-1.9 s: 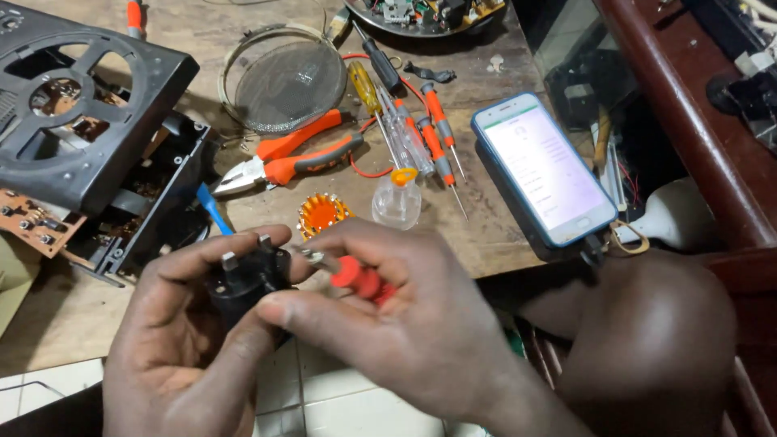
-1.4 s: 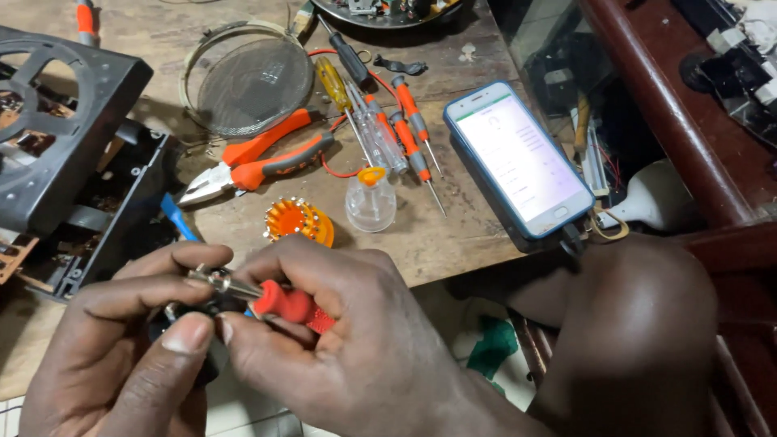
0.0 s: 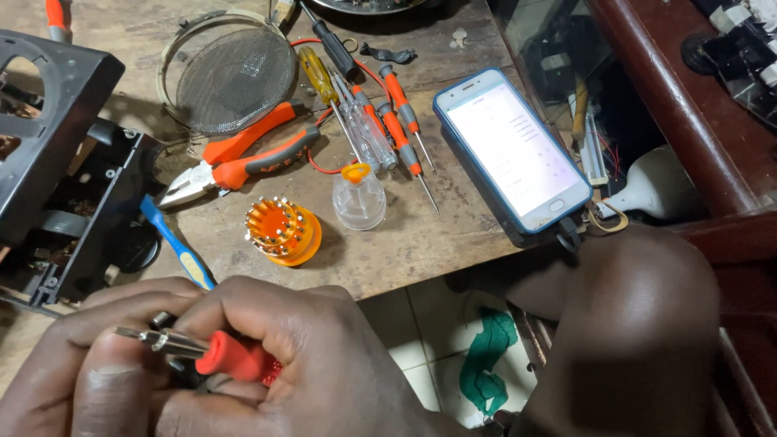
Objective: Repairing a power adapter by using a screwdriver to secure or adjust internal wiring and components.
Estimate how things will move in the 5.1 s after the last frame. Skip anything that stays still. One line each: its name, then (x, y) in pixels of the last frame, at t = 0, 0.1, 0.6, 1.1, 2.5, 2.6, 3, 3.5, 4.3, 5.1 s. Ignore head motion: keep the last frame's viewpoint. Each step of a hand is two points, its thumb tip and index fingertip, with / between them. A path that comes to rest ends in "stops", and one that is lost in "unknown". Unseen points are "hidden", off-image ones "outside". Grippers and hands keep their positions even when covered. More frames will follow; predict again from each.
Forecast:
black three-pin power adapter: (176, 364) (173, 364) (150, 343) (159, 341) (152, 346) (152, 346) (151, 346) (161, 346) (186, 339) (149, 410)
red-handled bit screwdriver: (231, 357) (228, 357) (245, 319) (239, 317) (241, 319) (240, 319) (239, 320) (243, 315) (278, 298) (238, 372)
left hand: (117, 335)/(188, 315) (104, 330)/(179, 306) (79, 315)/(158, 262) (138, 315)/(158, 271) (159, 313)/(158, 273) (160, 313)/(160, 273) (160, 313)/(157, 278) (164, 305)/(169, 278) (159, 345)/(176, 229) (101, 348)/(191, 368)
right hand: (149, 398)/(166, 357) (150, 398)/(163, 347) (157, 360)/(158, 307) (177, 353)/(173, 303) (196, 351)/(192, 310) (195, 351)/(191, 310) (198, 351)/(188, 307) (195, 349)/(190, 303) (200, 332)/(195, 296) (160, 434)/(144, 384)

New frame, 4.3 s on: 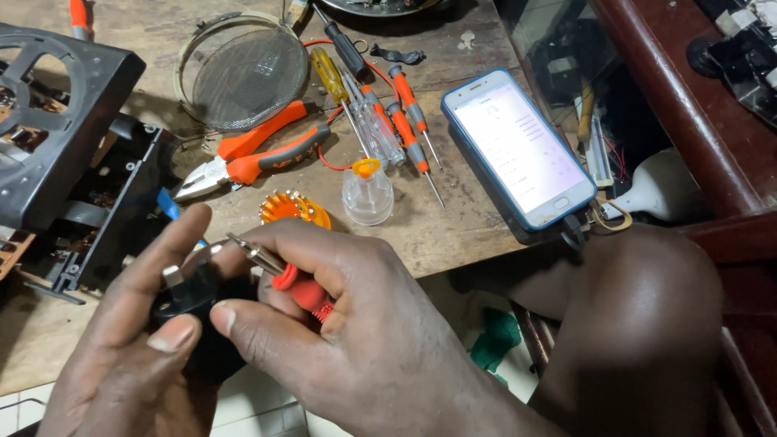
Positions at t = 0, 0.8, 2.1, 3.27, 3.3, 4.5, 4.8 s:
black three-pin power adapter: (206, 322) (172, 386) (208, 384) (222, 397) (220, 399) (194, 349) (194, 348)
red-handled bit screwdriver: (295, 283) (256, 351) (287, 334) (287, 351) (285, 352) (283, 296) (283, 296)
left hand: (180, 326)/(195, 219) (128, 327)/(207, 351) (122, 356)/(216, 333) (151, 353)/(208, 362) (152, 353)/(208, 360) (166, 350)/(199, 301) (173, 348)/(193, 306)
right hand: (224, 311)/(216, 280) (187, 403)/(168, 361) (229, 421)/(206, 361) (229, 432)/(207, 414) (229, 432)/(208, 415) (193, 361)/(204, 293) (189, 362)/(201, 294)

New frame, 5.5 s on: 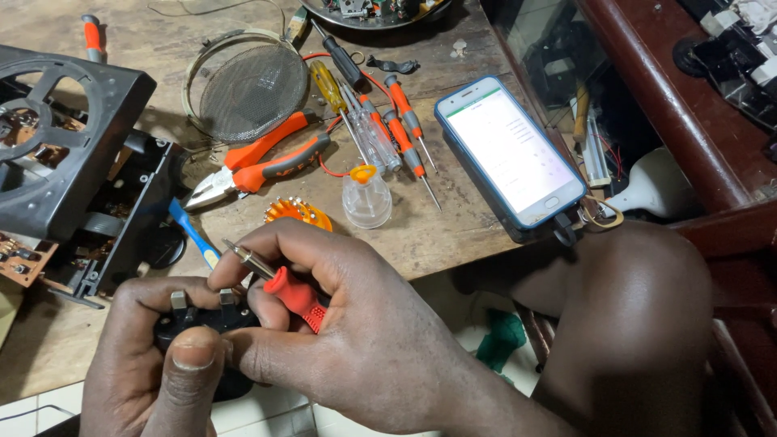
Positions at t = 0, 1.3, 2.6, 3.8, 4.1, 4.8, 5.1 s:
black three-pin power adapter: (212, 337) (222, 312) (207, 317) (200, 327) (194, 325) (205, 322) (192, 345)
red-handled bit screwdriver: (289, 289) (299, 278) (312, 265) (308, 298) (306, 297) (309, 294) (316, 306)
left hand: (200, 340)/(215, 295) (222, 335)/(218, 279) (229, 333)/(220, 251) (254, 317)/(201, 270) (251, 311)/(195, 268) (242, 300)/(204, 266) (209, 284)/(199, 286)
right hand: (214, 345)/(219, 291) (238, 320)/(231, 269) (253, 280)/(244, 252) (259, 306)/(245, 286) (253, 309)/(250, 294) (250, 309)/(254, 297) (253, 311)/(261, 282)

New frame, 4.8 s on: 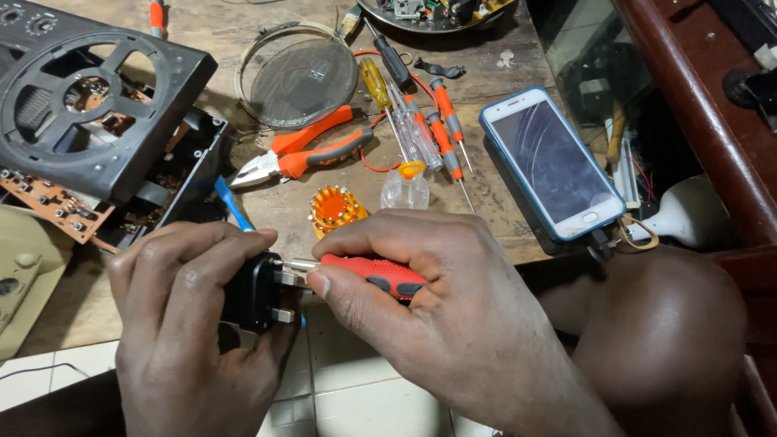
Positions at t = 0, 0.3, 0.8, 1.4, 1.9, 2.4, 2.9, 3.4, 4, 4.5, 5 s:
black three-pin power adapter: (257, 293) (244, 312) (237, 323) (233, 317) (216, 319) (216, 317) (194, 320) (189, 318) (203, 313) (201, 318) (212, 316)
red-handled bit screwdriver: (367, 274) (365, 288) (349, 301) (314, 303) (251, 293) (294, 303) (274, 301) (257, 302) (315, 314) (287, 317) (281, 311)
left hand: (290, 276)/(264, 238) (264, 257)/(255, 258) (261, 258)/(253, 273) (262, 283)/(253, 275) (241, 283)/(232, 280) (263, 288)/(233, 285) (189, 274)/(211, 269) (180, 301)/(206, 269) (204, 259)/(211, 263) (174, 279)/(210, 264) (234, 268)/(225, 268)
right hand: (315, 281)/(313, 272) (310, 286)/(313, 260) (287, 301)/(307, 309) (289, 309)/(269, 295) (299, 292)/(253, 299) (240, 312)/(302, 299) (237, 315)/(282, 298) (242, 315)/(293, 312) (260, 297)/(298, 330) (254, 312)/(275, 323) (257, 317)/(264, 305)

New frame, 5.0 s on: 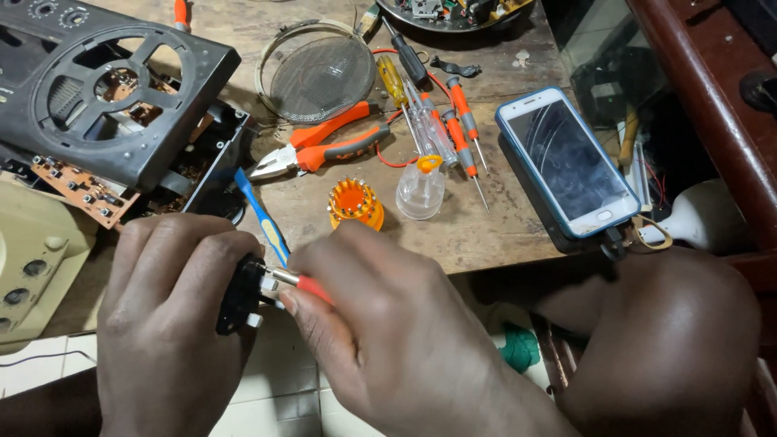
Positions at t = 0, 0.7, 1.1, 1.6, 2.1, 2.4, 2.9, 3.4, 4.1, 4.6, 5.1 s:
black three-pin power adapter: (242, 295) (242, 289) (225, 275) (231, 279) (226, 282) (226, 295) (223, 287) (221, 268) (223, 271) (218, 274) (231, 270)
red-handled bit screwdriver: (313, 289) (349, 289) (307, 307) (284, 313) (289, 309) (270, 338) (275, 333) (388, 243) (673, 91) (648, 119) (688, 142)
left hand: (263, 250)/(255, 250) (264, 246)/(255, 251) (263, 262)/(250, 249) (267, 269)/(254, 251) (243, 301)/(247, 241) (225, 319)/(230, 280) (216, 299)/(233, 258) (289, 269)/(250, 236) (230, 244)/(249, 231) (227, 246)/(246, 233) (246, 255)/(218, 231)
right hand: (292, 293)/(296, 283) (301, 278)/(301, 273) (267, 316)/(244, 289) (260, 320)/(238, 299) (256, 312)/(242, 304) (233, 335)/(251, 341) (236, 338)/(248, 315) (345, 245)/(341, 221) (715, 64)/(641, 95) (669, 71)/(625, 94) (598, 164)/(662, 139)

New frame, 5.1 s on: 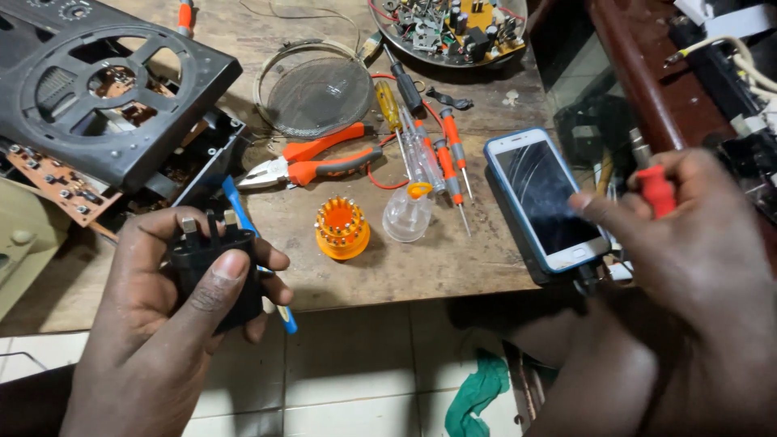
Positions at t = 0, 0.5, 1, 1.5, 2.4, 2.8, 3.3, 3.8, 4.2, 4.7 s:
black three-pin power adapter: (216, 277) (229, 271) (229, 267) (236, 266) (230, 265) (237, 265) stops
red-handled bit screwdriver: (656, 188) (641, 194) (624, 182) (615, 183) (616, 183) (674, 194) (657, 206) (670, 192) (659, 207) (669, 198)
left hand: (233, 263)/(206, 237) (253, 275)/(225, 246) (250, 280)/(221, 244) (260, 280)/(236, 249) (254, 280)/(226, 247) (262, 280)/(237, 250) stops
right hand: (576, 201)/(633, 183) (573, 217)/(623, 205) (549, 189)/(586, 177) (527, 212)/(586, 174) (529, 194)/(586, 173) (590, 206)/(602, 198) (586, 241)/(593, 204) (591, 196)/(604, 202) (583, 241)/(596, 204) (587, 213)/(608, 203)

